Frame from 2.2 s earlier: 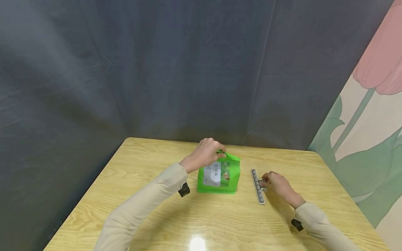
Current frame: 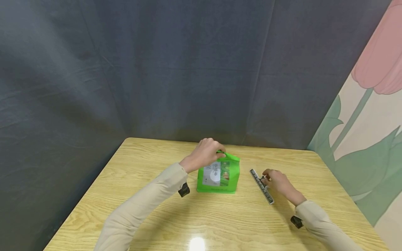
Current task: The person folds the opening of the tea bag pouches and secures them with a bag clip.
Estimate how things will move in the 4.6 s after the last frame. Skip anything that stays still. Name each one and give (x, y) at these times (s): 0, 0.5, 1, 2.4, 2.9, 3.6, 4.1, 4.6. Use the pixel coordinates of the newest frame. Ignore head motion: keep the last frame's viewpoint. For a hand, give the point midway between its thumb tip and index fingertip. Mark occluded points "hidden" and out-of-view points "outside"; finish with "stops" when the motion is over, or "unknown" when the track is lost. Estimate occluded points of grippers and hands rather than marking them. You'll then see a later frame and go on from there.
piano-patterned bag clip: (263, 185) (263, 185) (262, 181) (260, 173) (259, 171) (254, 169) (251, 168) (247, 166)
right hand: (267, 178) (267, 180) (267, 175) (269, 170) (269, 167) (265, 164) (262, 163) (259, 162)

